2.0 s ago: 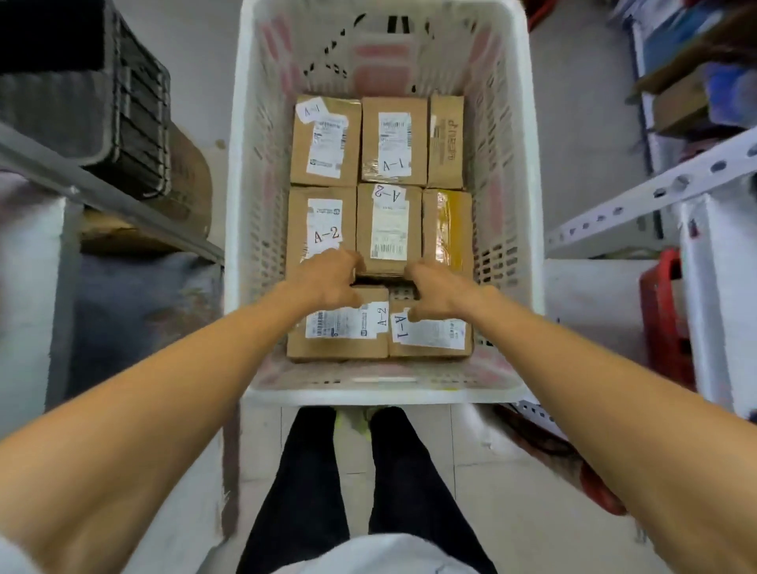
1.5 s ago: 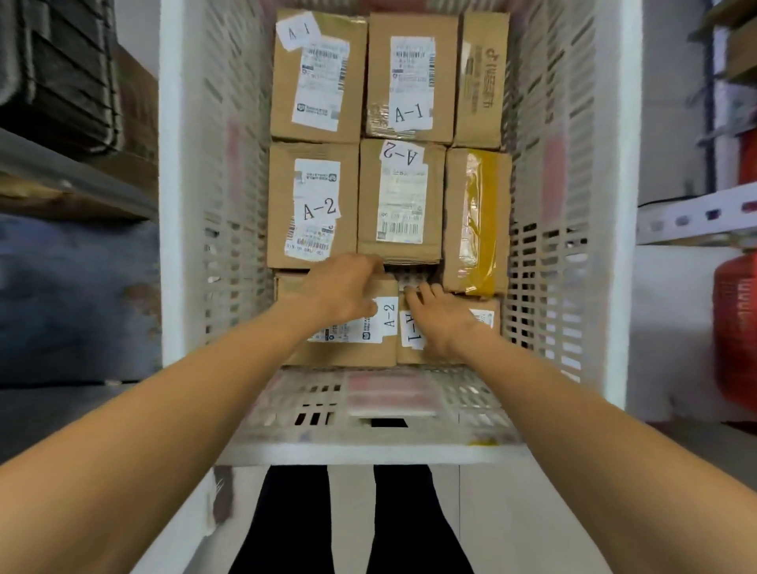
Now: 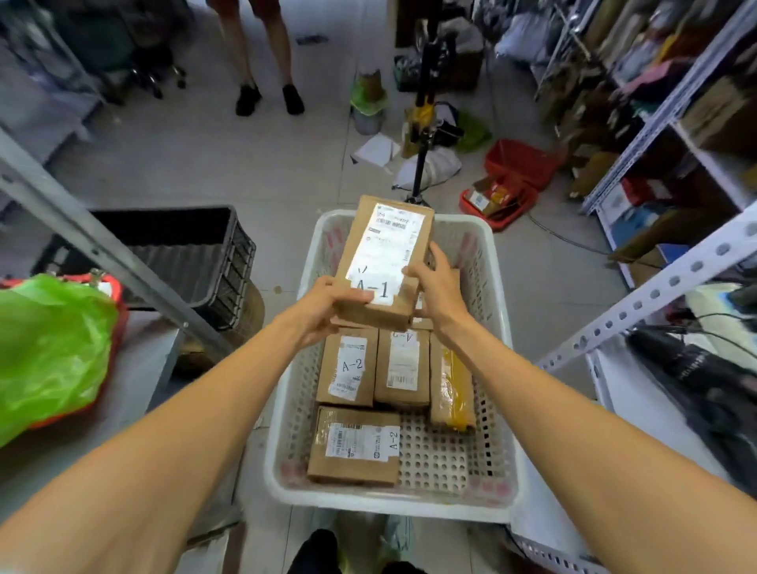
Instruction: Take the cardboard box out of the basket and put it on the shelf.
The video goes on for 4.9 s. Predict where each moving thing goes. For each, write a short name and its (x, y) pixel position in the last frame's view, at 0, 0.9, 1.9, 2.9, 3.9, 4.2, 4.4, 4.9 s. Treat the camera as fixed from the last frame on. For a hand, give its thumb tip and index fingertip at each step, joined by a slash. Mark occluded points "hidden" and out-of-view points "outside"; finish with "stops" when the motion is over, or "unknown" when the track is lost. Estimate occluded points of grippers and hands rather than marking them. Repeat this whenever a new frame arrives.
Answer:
small brown cardboard box labeled A-1: (384, 260) (401, 387) hidden hidden hidden hidden hidden hidden
left hand: (377, 304)/(363, 285) (383, 463)/(347, 269) unknown
right hand: (398, 270)/(423, 239) (385, 443)/(509, 325) unknown

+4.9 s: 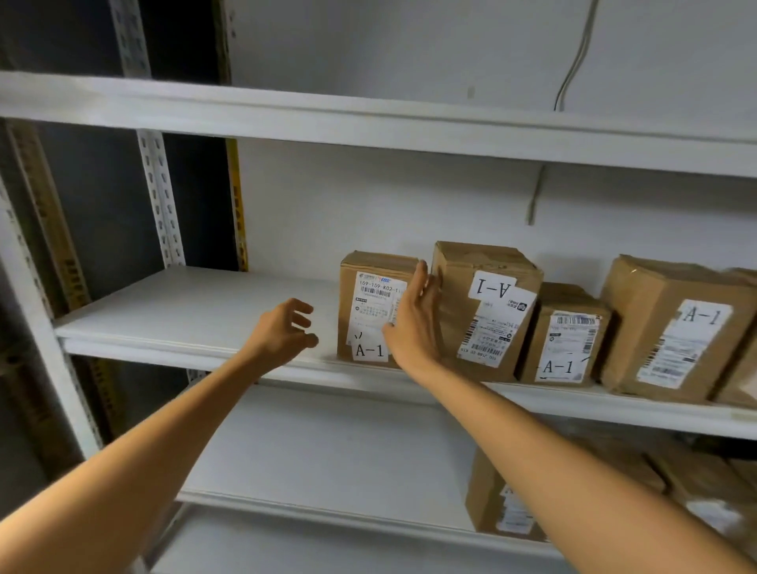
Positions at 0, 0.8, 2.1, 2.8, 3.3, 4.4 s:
left hand: (317, 338)/(312, 309) (219, 570)/(200, 528) unknown
right hand: (398, 323)/(426, 261) (268, 527)/(252, 460) unknown

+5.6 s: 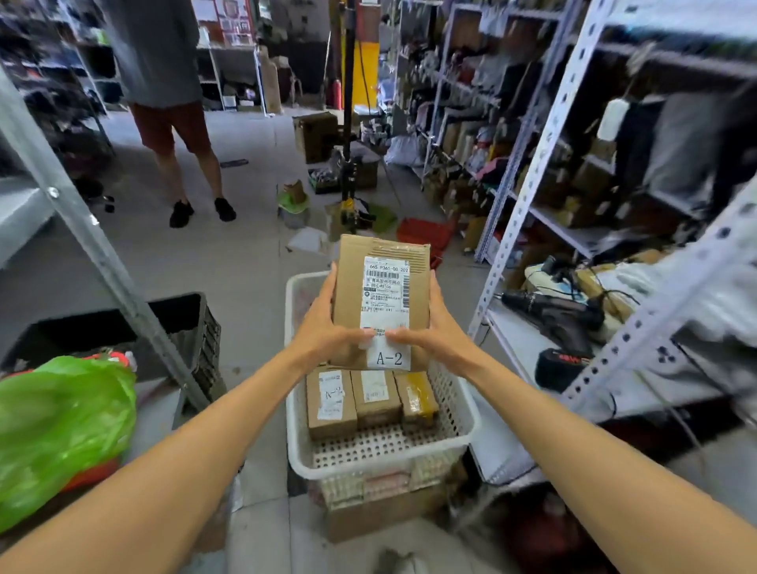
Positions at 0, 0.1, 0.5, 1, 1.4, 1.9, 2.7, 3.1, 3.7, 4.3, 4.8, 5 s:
brown cardboard box labeled A-2: (382, 303) (399, 324) (540, 439) outside hidden hidden hidden hidden hidden hidden hidden hidden
left hand: (377, 334)/(334, 264) (391, 358)/(355, 279) (511, 471)/(467, 347) outside unknown
right hand: (382, 339)/(426, 269) (402, 359)/(455, 293) (525, 479)/(595, 373) outside unknown

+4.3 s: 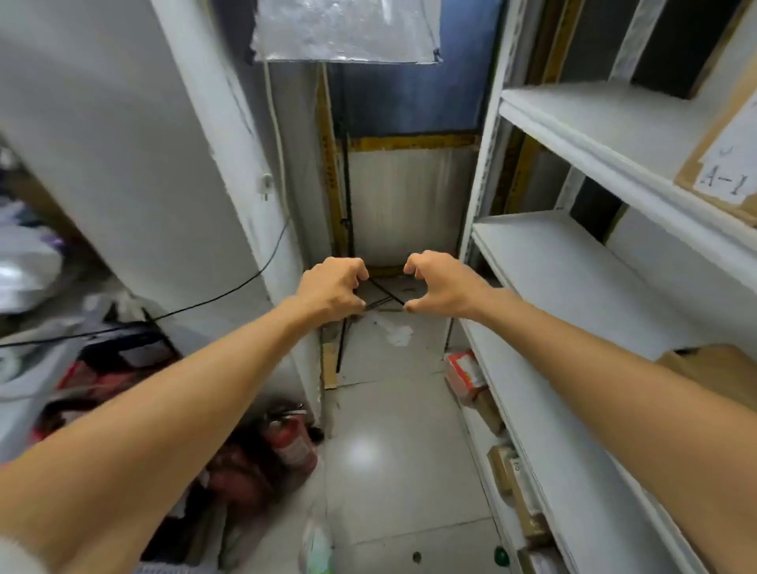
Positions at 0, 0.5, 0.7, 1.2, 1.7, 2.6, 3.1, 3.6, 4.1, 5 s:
left hand: (363, 302)/(369, 274) outside outside outside outside outside outside outside outside outside
right hand: (401, 305)/(404, 269) outside outside outside outside outside outside outside outside outside

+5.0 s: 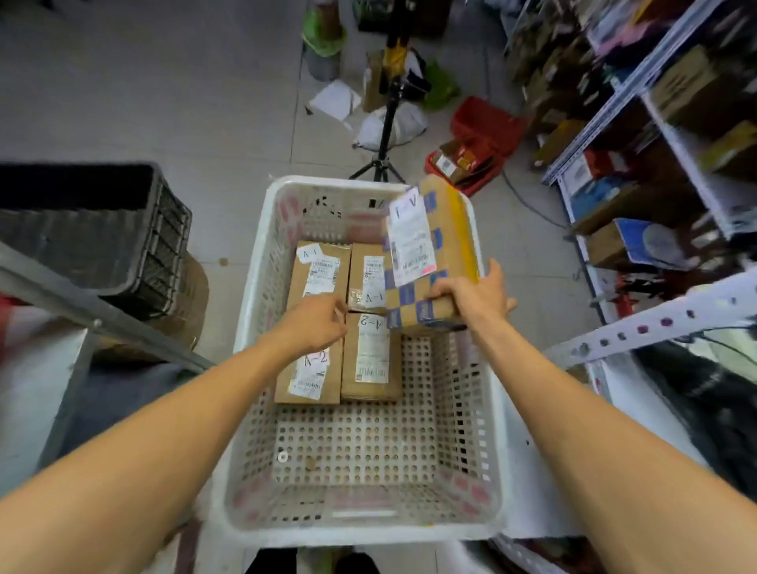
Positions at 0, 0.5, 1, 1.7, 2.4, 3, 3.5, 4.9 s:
blue checkered cardboard box with yellow tape: (428, 254) (449, 197) (482, 357) hidden hidden hidden hidden hidden
left hand: (341, 327)/(346, 310) (293, 268)/(301, 238) (204, 468)/(251, 401) unknown
right hand: (431, 295)/(484, 265) (428, 277)/(473, 210) (464, 552)/(617, 408) unknown

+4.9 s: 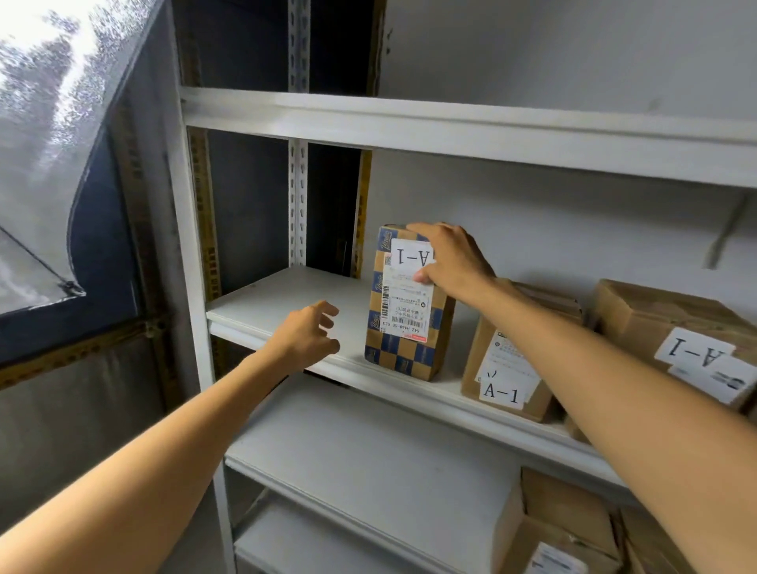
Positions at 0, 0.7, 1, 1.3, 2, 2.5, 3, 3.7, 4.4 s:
blue checkered cardboard box with yellow tape: (410, 302) (440, 291) hidden hidden hidden hidden hidden hidden hidden
left hand: (337, 344)/(337, 311) (188, 381)/(183, 337) unknown
right hand: (416, 277)/(412, 225) (244, 353)/(228, 295) unknown

